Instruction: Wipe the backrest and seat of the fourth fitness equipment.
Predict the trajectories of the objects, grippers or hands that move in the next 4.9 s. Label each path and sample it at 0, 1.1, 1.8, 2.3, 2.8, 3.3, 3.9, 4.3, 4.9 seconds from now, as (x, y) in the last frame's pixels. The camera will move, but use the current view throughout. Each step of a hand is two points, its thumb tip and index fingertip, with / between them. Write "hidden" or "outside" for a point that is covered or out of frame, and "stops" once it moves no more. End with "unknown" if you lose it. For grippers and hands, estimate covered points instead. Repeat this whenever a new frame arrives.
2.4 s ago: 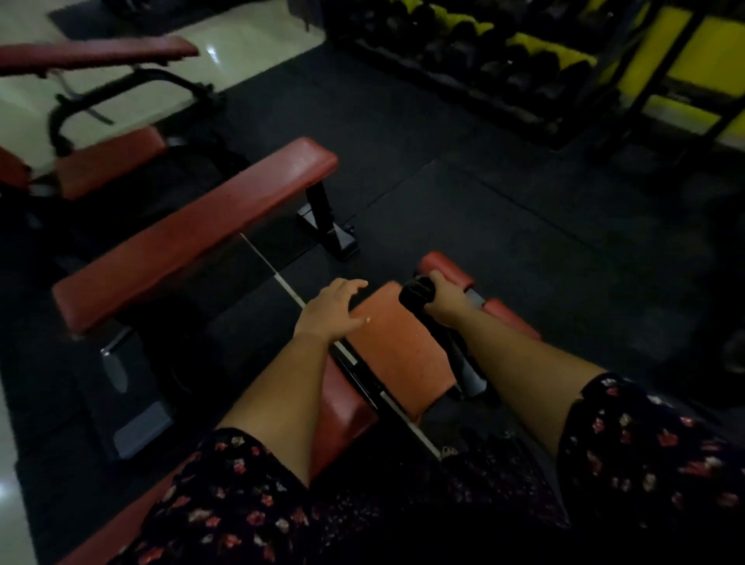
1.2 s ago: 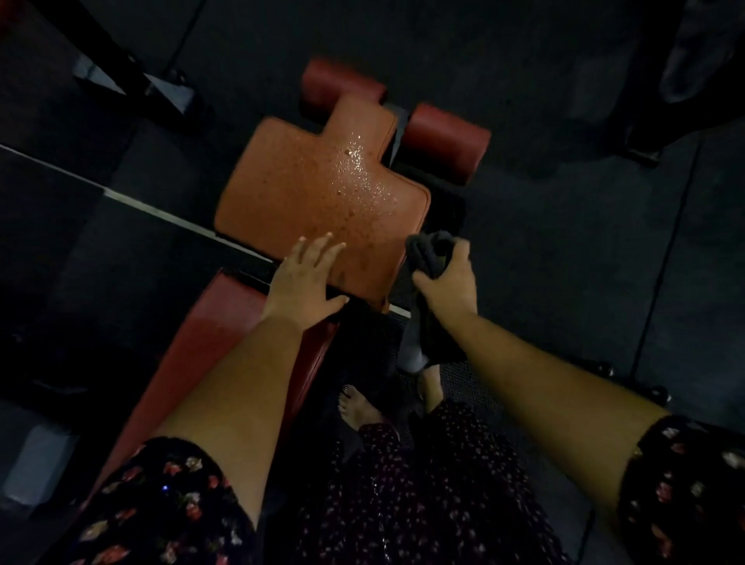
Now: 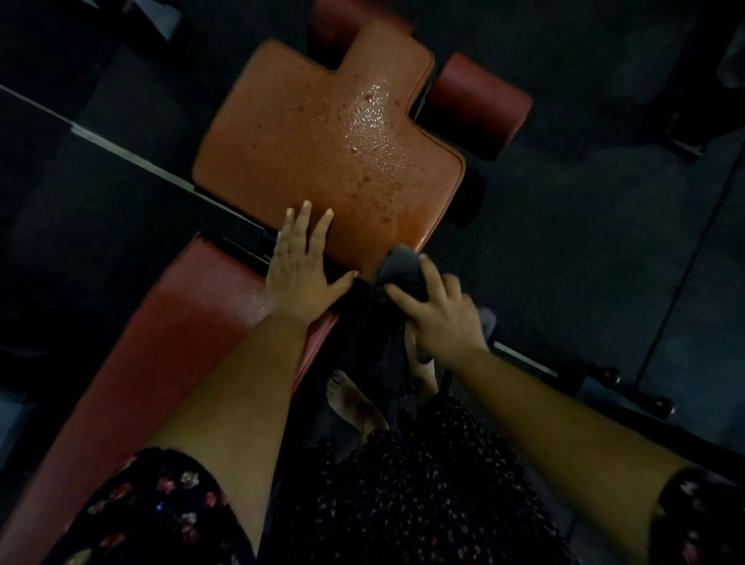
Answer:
dark grey and yellow cleaning cloth: (410, 285) (401, 229) (386, 255) (466, 165) (342, 276) (423, 149) (334, 194) (401, 136) (300, 195)
left hand: (354, 272)/(322, 209) (334, 258)/(321, 212) (325, 261)/(315, 197) (316, 257)/(307, 196) (287, 259)/(302, 204) (314, 240)/(293, 191) (269, 252)/(233, 205) (271, 249)/(235, 205) (251, 239)/(220, 192)
right hand: (415, 320)/(399, 278) (411, 267)/(388, 224) (388, 297)/(360, 255) (475, 165)/(460, 120) (335, 299)/(301, 269) (437, 154)/(411, 112) (312, 229)/(278, 202) (398, 132)/(385, 71) (287, 223)/(248, 201)

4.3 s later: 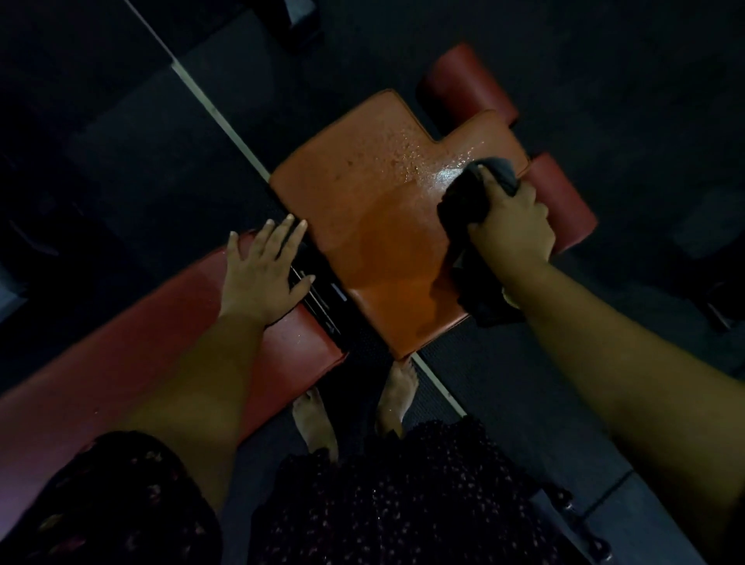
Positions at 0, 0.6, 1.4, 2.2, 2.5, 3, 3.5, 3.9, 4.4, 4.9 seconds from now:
dark grey and yellow cleaning cloth: (475, 227) (362, 242) (342, 217) (328, 174) (297, 211) (434, 163) (511, 208) (471, 141) (581, 213) (512, 125)
left hand: (312, 272)/(298, 221) (299, 258)/(292, 206) (300, 280)/(242, 226) (290, 289)/(260, 232) (288, 291)/(258, 241) (372, 252)/(354, 166) (425, 241)/(416, 140) (434, 233)/(415, 142) (465, 220)/(448, 137) (461, 221)/(442, 142)
right hand: (474, 223)/(486, 166) (340, 262)/(314, 228) (303, 234)/(275, 206) (310, 191)/(281, 164) (280, 220)/(252, 190) (432, 137)/(416, 93) (505, 233)/(482, 188) (465, 134)/(445, 100) (570, 228)/(554, 178) (515, 138)/(500, 94)

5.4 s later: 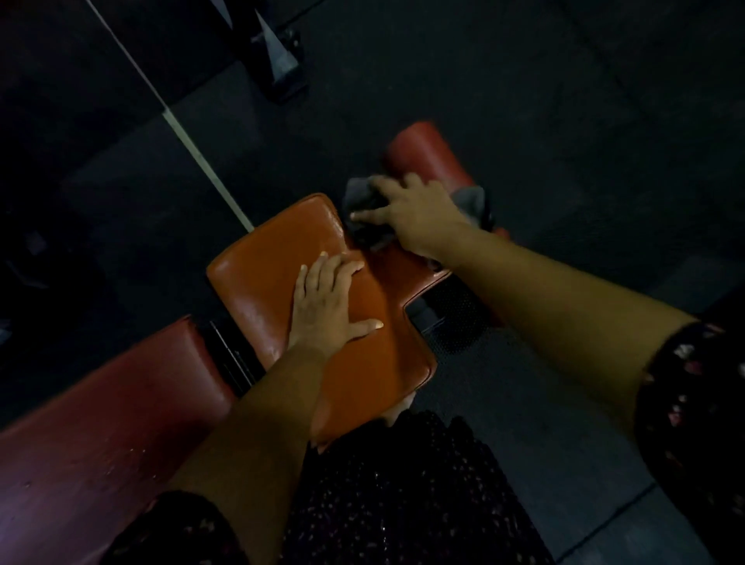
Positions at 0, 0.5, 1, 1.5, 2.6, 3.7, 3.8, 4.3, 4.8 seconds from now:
dark grey and yellow cleaning cloth: (390, 210) (465, 285) (429, 340) (447, 378) (332, 457) (348, 522) (346, 504) (326, 380) (283, 324)
left hand: (379, 323)/(356, 259) (374, 344)/(381, 269) (377, 345)/(382, 271) (364, 377)/(396, 321) (322, 407)/(353, 370) (221, 411)/(189, 356) (222, 410)/(189, 355) (207, 402)/(183, 343) (198, 383)/(160, 337)
right hand: (383, 222)/(351, 206) (449, 275)/(446, 255) (426, 352)/(418, 305) (440, 389)/(450, 340) (350, 433)/(377, 421) (297, 495)/(297, 453) (284, 483)/(291, 451) (299, 442)/(286, 415) (241, 366)/(239, 351)

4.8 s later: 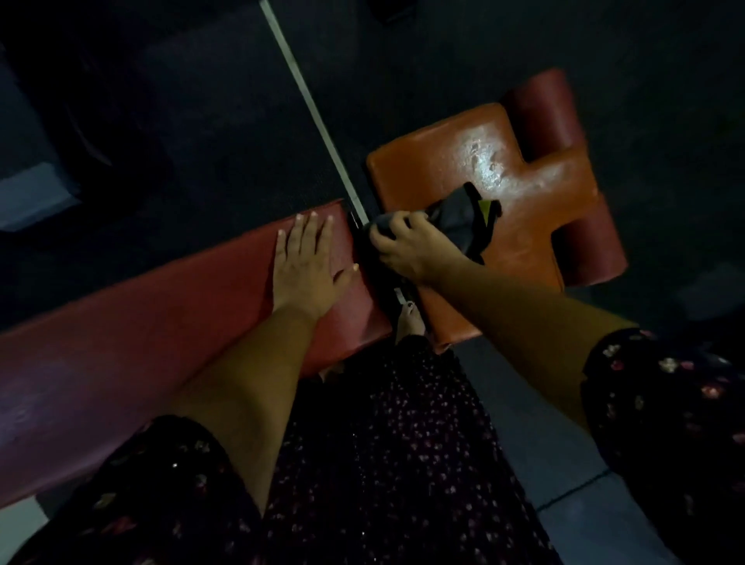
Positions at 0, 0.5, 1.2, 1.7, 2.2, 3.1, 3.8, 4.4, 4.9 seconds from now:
dark grey and yellow cleaning cloth: (445, 224) (428, 126) (524, 149) (536, 166) (521, 176) (336, 244) (368, 319) (338, 269) (337, 319)
left hand: (354, 264)/(324, 213) (379, 231)/(354, 178) (438, 247)/(439, 167) (430, 250)/(449, 181) (333, 270)/(323, 217) (240, 344)/(227, 278) (243, 344)/(223, 282) (251, 331)/(224, 282) (234, 332)/(223, 297)
right hand: (395, 257)/(385, 245) (378, 156)/(362, 125) (514, 125)/(512, 100) (544, 168)/(529, 131) (520, 164)/(523, 118) (336, 242)/(316, 201) (362, 338)/(345, 299) (332, 283)/(309, 247) (334, 336)/(310, 301)

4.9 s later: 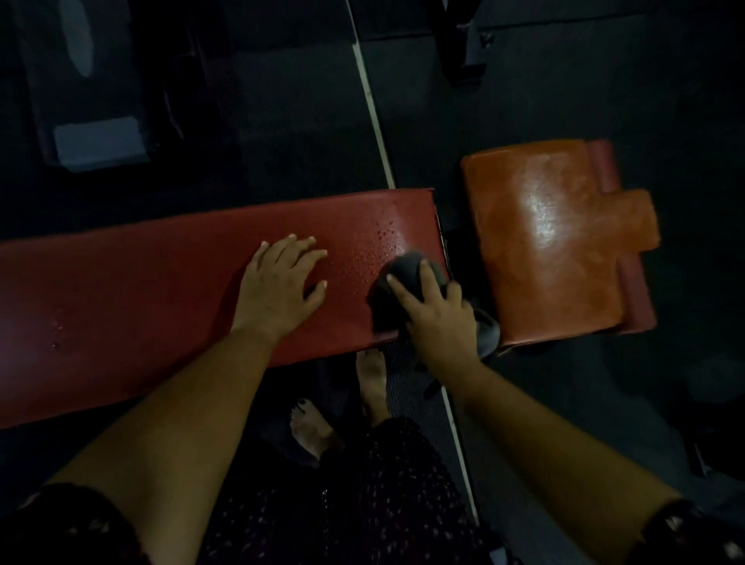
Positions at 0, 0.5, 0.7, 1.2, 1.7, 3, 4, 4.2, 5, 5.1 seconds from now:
dark grey and yellow cleaning cloth: (419, 291) (394, 238) (398, 306) (377, 225) (368, 305) (330, 343) (330, 349) (288, 306) (283, 322) (277, 336)
left hand: (321, 280)/(317, 245) (298, 292)/(296, 257) (280, 301)/(276, 256) (297, 349)/(278, 291) (299, 355)/(280, 285) (254, 357)/(210, 297) (214, 349)/(183, 306) (182, 342)/(136, 319) (175, 353)/(132, 343) (172, 355)/(132, 344)
right hand: (411, 310)/(398, 268) (383, 260)/(366, 224) (389, 347)/(374, 303) (369, 229)/(351, 200) (365, 335)/(341, 289) (321, 373)/(284, 349) (334, 391)/(290, 372) (286, 319)/(247, 312) (287, 362)/(255, 365) (273, 379)/(243, 384)

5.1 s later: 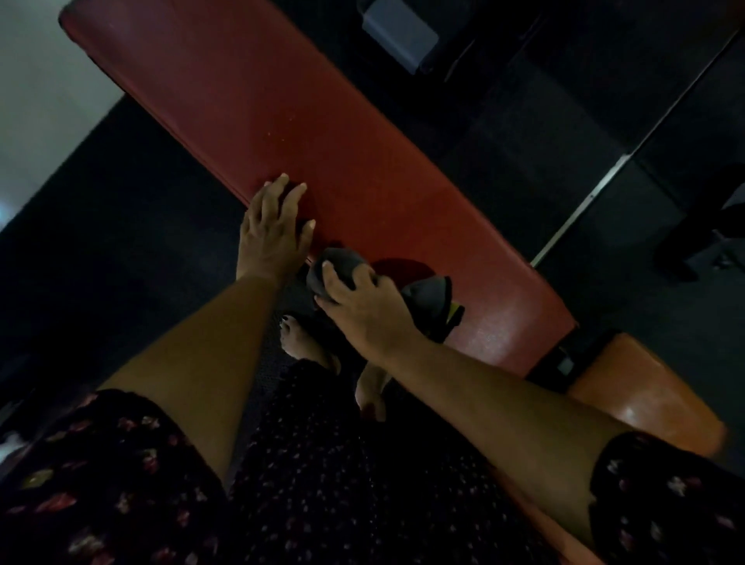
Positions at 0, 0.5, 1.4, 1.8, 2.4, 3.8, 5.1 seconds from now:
dark grey and yellow cleaning cloth: (378, 291) (455, 199) (424, 170) (303, 259) (387, 129) (251, 162) outside
left hand: (308, 222)/(297, 187) (309, 220)/(297, 184) (270, 201)/(256, 143) (235, 172)/(239, 140) (219, 160)/(206, 121) (163, 88)/(162, 58) (140, 66)/(133, 40)
right hand: (346, 313)/(325, 292) (442, 191)/(420, 159) (418, 165)/(402, 134) (271, 276)/(255, 253) (374, 119)/(367, 91) (213, 184)/(201, 164) (251, 10)/outside

